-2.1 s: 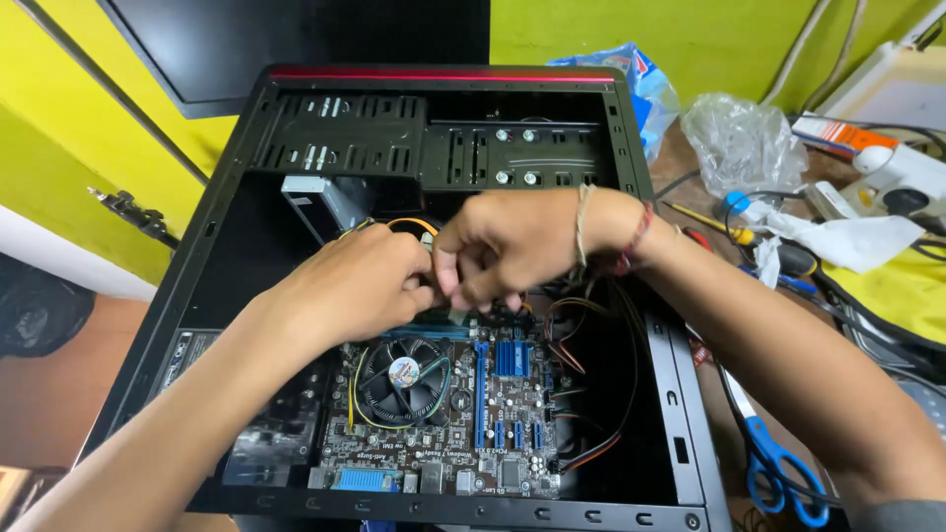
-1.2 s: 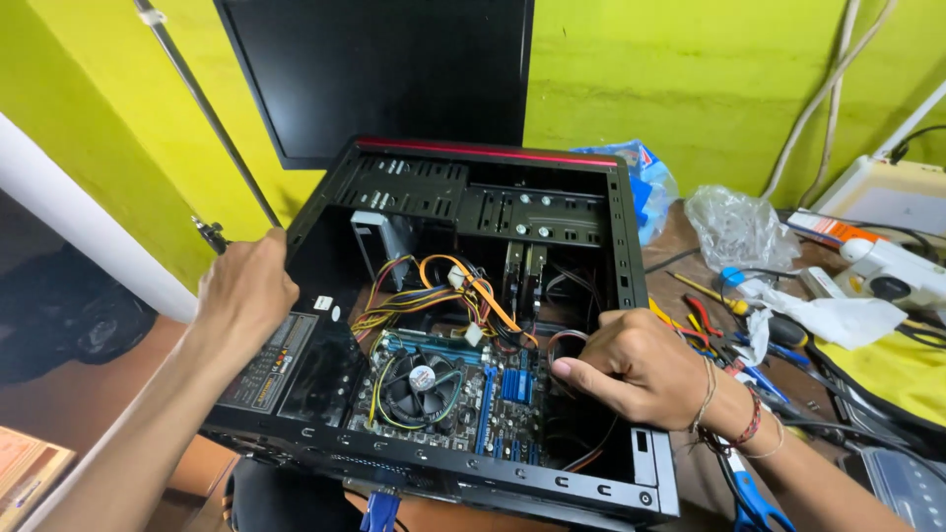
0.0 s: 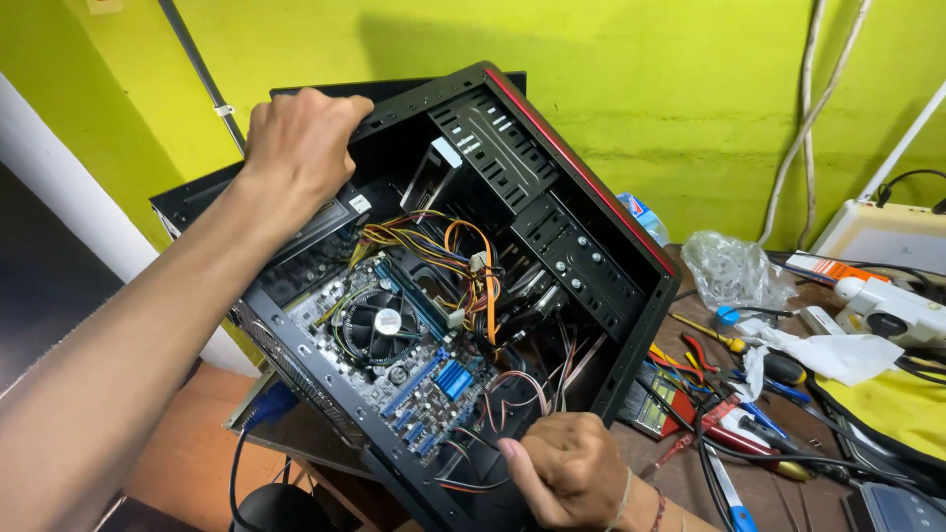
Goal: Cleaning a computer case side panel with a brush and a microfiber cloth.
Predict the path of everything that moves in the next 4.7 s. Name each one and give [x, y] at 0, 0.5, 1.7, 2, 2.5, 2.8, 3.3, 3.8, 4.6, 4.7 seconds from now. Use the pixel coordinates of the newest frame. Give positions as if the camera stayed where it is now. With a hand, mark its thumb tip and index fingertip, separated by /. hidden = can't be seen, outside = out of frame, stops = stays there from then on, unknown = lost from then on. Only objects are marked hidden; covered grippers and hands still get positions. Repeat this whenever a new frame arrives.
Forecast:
black computer case with red trim: [429, 303] [432, 287] [443, 289] [460, 294] [464, 293] [457, 302] [455, 272] [455, 272] [526, 225] [535, 223]
VGA cable with blue plug: [270, 405] [270, 405] [270, 405] [270, 405] [270, 405] [270, 405] [270, 405] [270, 405] [140, 360] [151, 387]
left hand: [317, 143]/[337, 131] [339, 117]/[393, 81] [412, 162]/[440, 118] [407, 174]/[462, 135] [374, 274]/[400, 231] [358, 318]/[392, 278] [346, 339]/[372, 301] [164, 348]/[146, 324] [207, 338]/[204, 330] [193, 382]/[204, 363]
right hand: [508, 441]/[546, 487] [442, 444]/[470, 481] [382, 429]/[401, 447] [386, 429]/[404, 444] [386, 436]/[404, 451] [382, 438]/[403, 458] [379, 438]/[398, 459] [143, 487]/[180, 475] [274, 407]/[296, 377] [273, 437]/[292, 409]

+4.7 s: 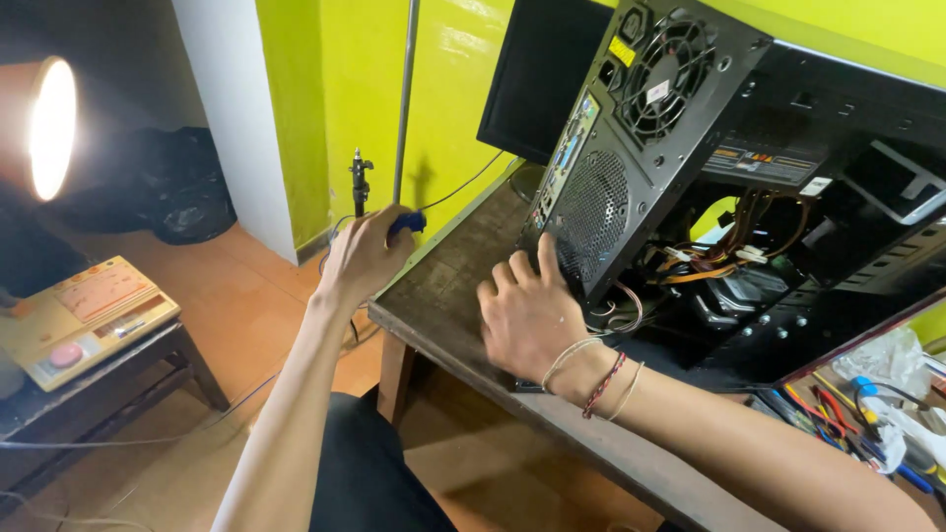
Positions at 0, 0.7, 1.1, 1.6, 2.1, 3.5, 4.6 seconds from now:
black computer case with red trim: [739, 214] [774, 240] stops
VGA cable with blue plug: [408, 222] [388, 287] [396, 283] stops
left hand: [407, 234]/[412, 221] [385, 296]/[389, 266] [393, 309]/[390, 266] [565, 377]/[535, 402] [662, 388]/[672, 365] [645, 391]/[627, 368] [632, 358]/[620, 347]
right hand: [490, 317]/[504, 298] [419, 355]/[424, 339] [427, 357]/[432, 336] [589, 411]/[593, 414] [692, 373]/[695, 374] [678, 379]/[680, 387] [673, 379]/[673, 387]

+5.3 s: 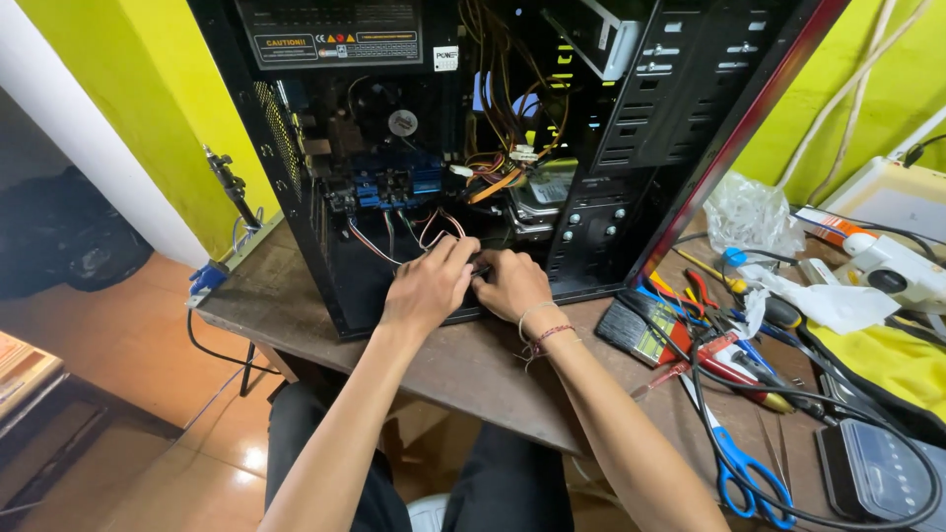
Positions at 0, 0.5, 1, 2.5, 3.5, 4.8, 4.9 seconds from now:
bundle of thin red, white and black wires: [429, 239] [454, 265] [453, 266] [458, 267] [443, 257] [459, 252] [457, 249]
left hand: [466, 266]/[471, 246] [453, 251]/[467, 246] [446, 279]/[445, 269] [431, 294]/[431, 277] [432, 252]/[425, 273] [471, 237]/[465, 255] [480, 250]/[468, 257]
right hand: [477, 281]/[477, 270] [489, 282]/[488, 277] [496, 279]/[494, 276] [498, 275]/[495, 283] [467, 257]/[466, 271] [480, 272]/[475, 273] [486, 267]/[482, 272]

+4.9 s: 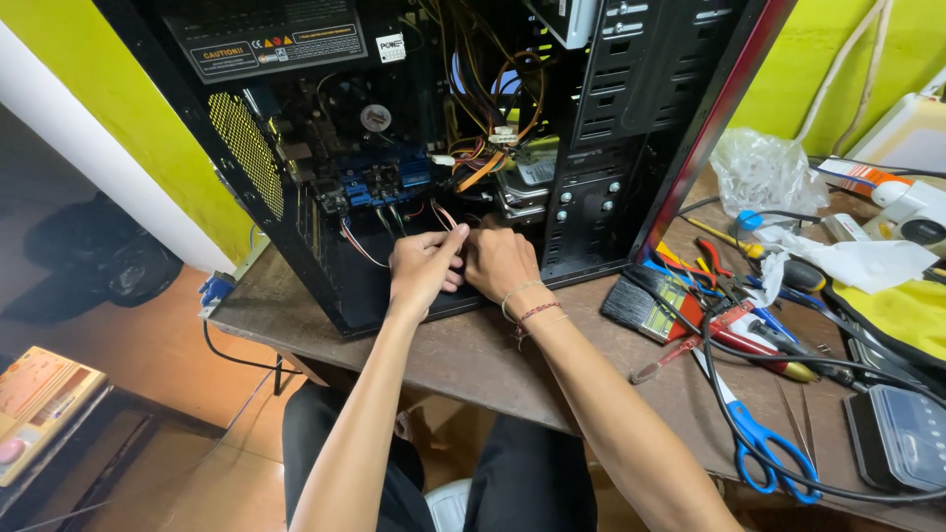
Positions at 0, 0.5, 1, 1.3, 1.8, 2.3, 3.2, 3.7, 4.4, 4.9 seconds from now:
black computer case with red trim: [443, 133] [443, 133] [443, 133] [443, 133] [443, 133] [443, 133] [443, 133] [493, 115] [545, 106] [508, 201]
bundle of thin red, white and black wires: [440, 233] [439, 235] [442, 239] [436, 246] [438, 247] [434, 245] [426, 257] [428, 252] [451, 247] [480, 239]
left hand: [464, 232]/[455, 241] [457, 234]/[466, 242] [454, 244]/[435, 254] [461, 255]/[451, 284] [464, 265]/[452, 289] [465, 275]/[451, 290] [350, 295]/[275, 265] [338, 304]/[312, 270] [360, 312]/[319, 280] [219, 475]/[163, 454]
right hand: [472, 249]/[470, 254] [479, 250]/[469, 236] [476, 243]/[472, 234] [470, 258]/[485, 267] [482, 251]/[488, 242] [472, 256]/[479, 252] [457, 280]/[460, 279] [452, 277]/[460, 286] [461, 289]/[461, 278] [238, 433]/[139, 456]

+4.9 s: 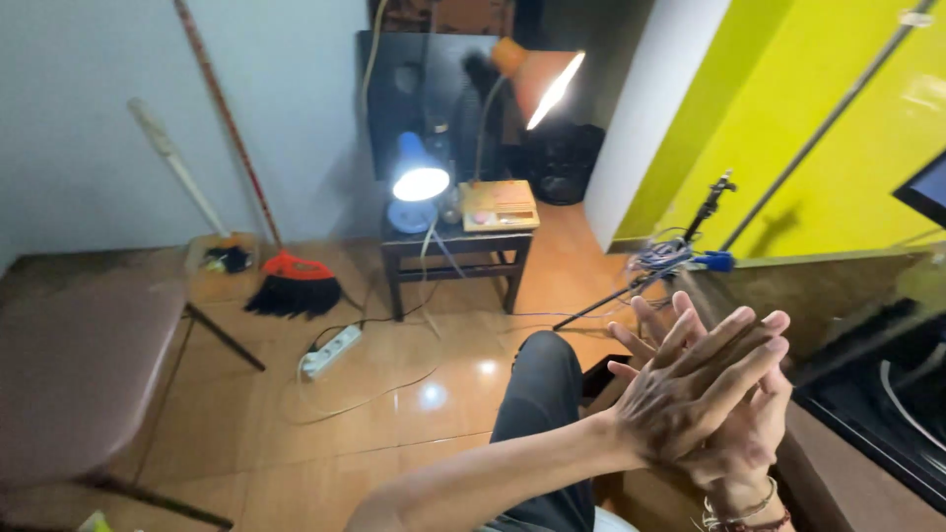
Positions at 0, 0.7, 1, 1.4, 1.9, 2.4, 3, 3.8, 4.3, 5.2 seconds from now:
black case side panel: [606, 377] [606, 377] [606, 377] [606, 377] [606, 377] [606, 377] [625, 339] [575, 316] [522, 309] [584, 334]
left hand: [756, 382]/[780, 345] [425, 441]/[395, 323] [414, 448]/[417, 342] [572, 452]/[594, 399] [550, 453]/[570, 430] [588, 357]/[582, 321] [586, 317]/[579, 297] [551, 308]/[539, 306] [466, 291]/[452, 290] [522, 220]/[524, 225]
right hand: [749, 366]/[671, 311] [456, 372]/[364, 336] [417, 393]/[341, 373] [438, 485]/[393, 474] [510, 453]/[489, 420] [595, 337]/[595, 334] [602, 324]/[609, 356] [578, 337]/[584, 347] [574, 358]/[565, 351] [759, 356]/[736, 347]

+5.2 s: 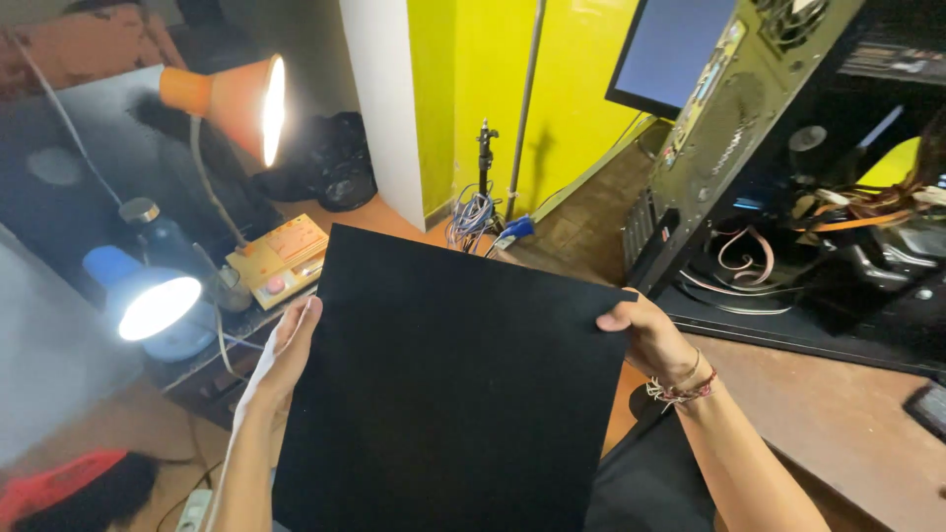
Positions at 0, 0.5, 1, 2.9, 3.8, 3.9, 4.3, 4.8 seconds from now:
black case side panel: [451, 392] [475, 360] [451, 373] [642, 454] [682, 468] [684, 469] [792, 524] outside
small red-handled brush: hidden outside outside outside outside outside outside [917, 471]
left hand: [312, 304]/[322, 299] [325, 312]/[328, 328] [275, 370]/[277, 390] unknown
right hand: [609, 324]/[587, 326] [591, 336]/[574, 295] [579, 371]/[562, 308] [766, 512]/[738, 448] outside outside outside outside

